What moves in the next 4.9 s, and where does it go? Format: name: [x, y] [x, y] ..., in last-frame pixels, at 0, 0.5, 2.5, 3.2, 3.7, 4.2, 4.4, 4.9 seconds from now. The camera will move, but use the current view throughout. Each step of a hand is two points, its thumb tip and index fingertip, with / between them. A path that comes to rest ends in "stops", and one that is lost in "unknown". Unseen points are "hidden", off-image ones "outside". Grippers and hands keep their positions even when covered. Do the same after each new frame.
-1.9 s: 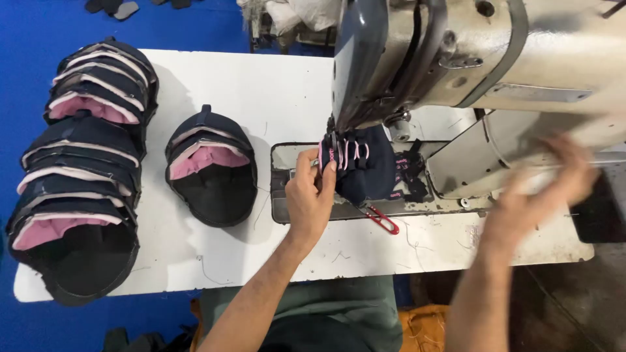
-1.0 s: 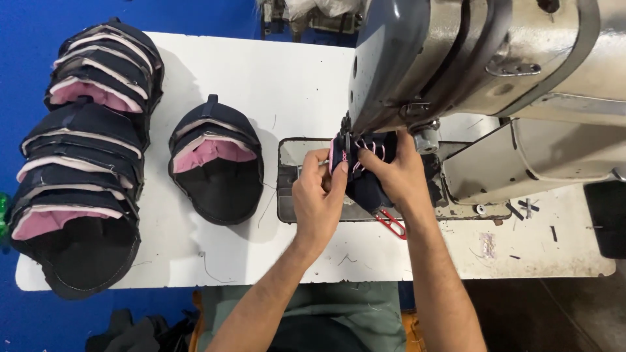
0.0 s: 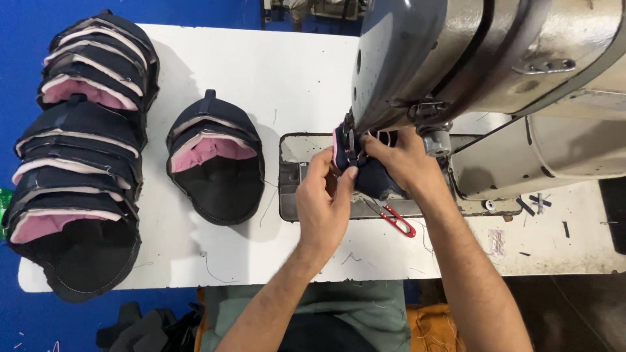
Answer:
navy shoe upper with pink laces: [368, 159] [369, 152] [381, 145] [347, 73] [335, 120] [325, 119] stops
navy shoe upper with pink laces: [216, 171] [216, 171] [216, 171] [216, 171] [216, 171] [217, 160] [169, 173] [328, 247]
left hand: [354, 169]/[341, 151] [353, 170]/[335, 146] [334, 139]/[320, 118] [354, 53]/[331, 54] [326, 138]/[301, 118] [259, 163]/[229, 143] [206, 198]/[189, 190] [294, 236]/[309, 214]

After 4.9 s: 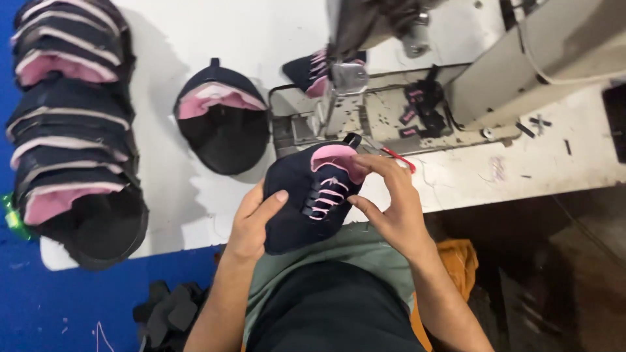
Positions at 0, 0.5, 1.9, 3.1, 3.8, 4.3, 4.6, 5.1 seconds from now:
navy shoe upper with pink laces: [311, 196] [318, 192] [296, 200] [302, 206] [299, 202] [303, 217] [300, 206] [303, 210]
red thread snips: [393, 156] [393, 156] [356, 194] [342, 199] [357, 188] [349, 200] [397, 167] [403, 169]
left hand: [284, 194]/[299, 172] [298, 188]/[302, 174] [273, 181]/[275, 174] [282, 186]/[283, 177] [276, 184]/[276, 175] [289, 194]/[289, 189] [275, 182]/[275, 174] [303, 195]/[293, 180]
right hand: [349, 201]/[359, 160] [340, 197]/[352, 179] [345, 200]/[361, 185] [341, 205]/[350, 196] [355, 198]/[365, 184] [344, 207]/[352, 197] [392, 173]/[404, 162] [329, 215]/[334, 177]

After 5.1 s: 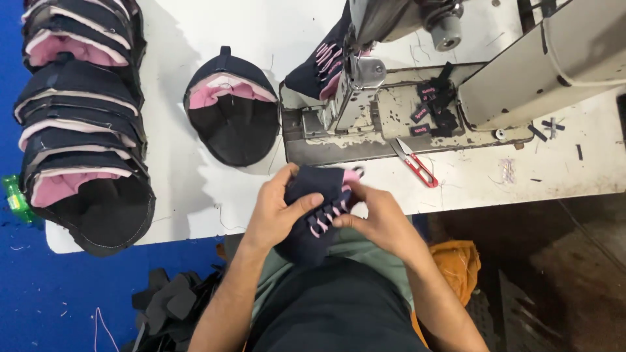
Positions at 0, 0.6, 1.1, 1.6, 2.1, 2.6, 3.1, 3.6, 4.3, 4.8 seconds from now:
navy shoe upper with pink laces: [315, 210] [315, 206] [314, 179] [324, 119] [334, 111] [309, 108] stops
small black label with pink lettering: hidden hidden hidden hidden hidden [439, 135] [394, 161] [344, 189] [338, 194] [320, 215]
left hand: [318, 195]/[308, 179] [308, 181]/[305, 171] [312, 150]/[286, 150] [333, 58]/[310, 57] [345, 54]/[319, 46] [258, 192]/[239, 184] [344, 224]/[342, 217] [341, 189]/[343, 191] [336, 193]/[334, 187] [316, 220]/[317, 213]
right hand: [342, 216]/[348, 178] [339, 219]/[348, 182] [332, 192]/[340, 170] [353, 128]/[353, 121] [361, 131]/[361, 122] [433, 133]/[439, 126] [396, 173]/[405, 169] [359, 196]/[359, 189] [396, 165]/[387, 175] [362, 180]/[358, 175]

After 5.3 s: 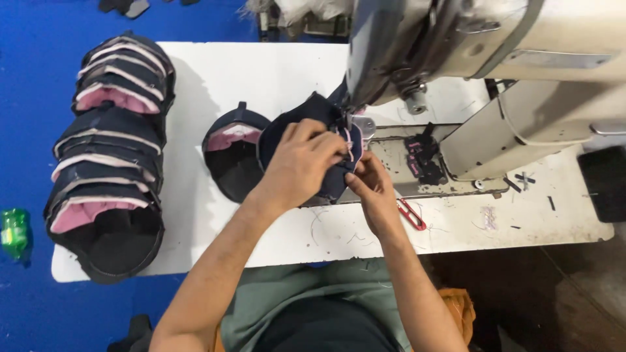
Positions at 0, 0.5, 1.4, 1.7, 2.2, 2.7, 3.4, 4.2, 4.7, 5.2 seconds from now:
navy shoe upper with pink laces: [311, 145] [309, 145] [310, 142] [309, 145] [307, 143] [309, 145] [321, 150] [324, 148] [328, 145] [329, 146]
small black label with pink lettering: [321, 198] [326, 149] [340, 144] [341, 145] [341, 145] [341, 145] stops
left hand: [338, 157]/[341, 149] [325, 152]/[327, 145] [342, 143]/[331, 139] [342, 145]/[333, 143] [339, 139]/[332, 137] [339, 140]/[323, 125] [342, 138]/[317, 93] [338, 138]/[317, 87] stops
right hand: [348, 174]/[355, 159] [336, 158]/[335, 152] [338, 162]/[340, 150] [349, 155]/[341, 150] [347, 155]/[341, 155] [348, 156]/[341, 153] [349, 154]/[341, 146] [351, 149]/[342, 147] [519, 136]/[571, 134] [372, 151]/[359, 168]

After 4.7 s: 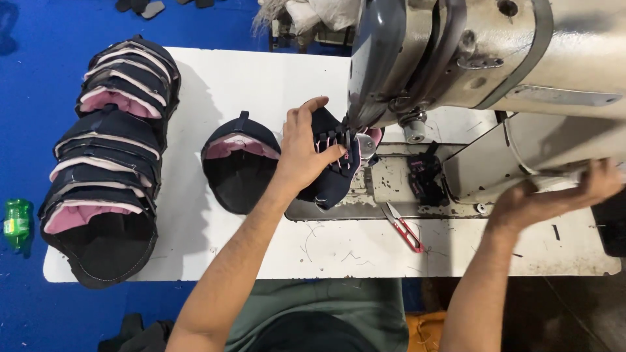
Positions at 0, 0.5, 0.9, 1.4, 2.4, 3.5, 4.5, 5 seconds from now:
navy shoe upper with pink laces: [331, 158] [331, 160] [330, 157] [330, 148] [330, 139] [323, 136] [304, 133] [321, 145]
left hand: [342, 152]/[323, 99] [343, 152]/[322, 100] [342, 154]/[318, 99] [340, 144]/[317, 93] [339, 131]/[314, 83] [381, 51]/[386, 26] [332, 184]/[325, 166] [330, 102]/[337, 91]
right hand: [529, 161]/[585, 163] [376, 167]/[361, 183] [354, 164]/[355, 187] [357, 154]/[361, 182] [526, 153]/[578, 155] [398, 139]/[410, 124] [512, 174]/[522, 159] unknown

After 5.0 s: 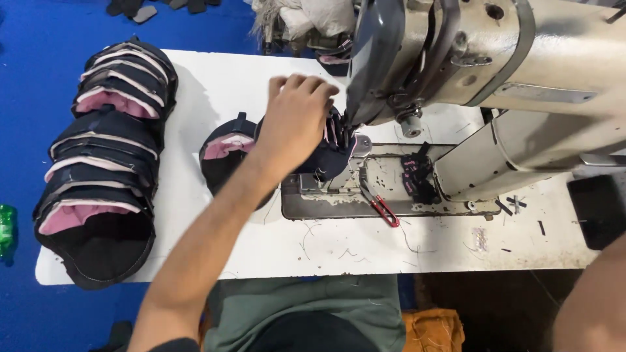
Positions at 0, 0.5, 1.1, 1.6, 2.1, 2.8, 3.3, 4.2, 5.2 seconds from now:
navy shoe upper with pink laces: [318, 145] [318, 179] [346, 182] [359, 169] [362, 171] [357, 169] [358, 169] [376, 163] [354, 160]
left hand: [328, 102]/[334, 92] [329, 140]/[326, 137] [333, 145]/[332, 147] [333, 147]/[327, 152] [336, 153]/[328, 158] [337, 160]/[329, 156] [337, 163]/[327, 156] [335, 159]/[326, 151] [332, 149]/[328, 151]

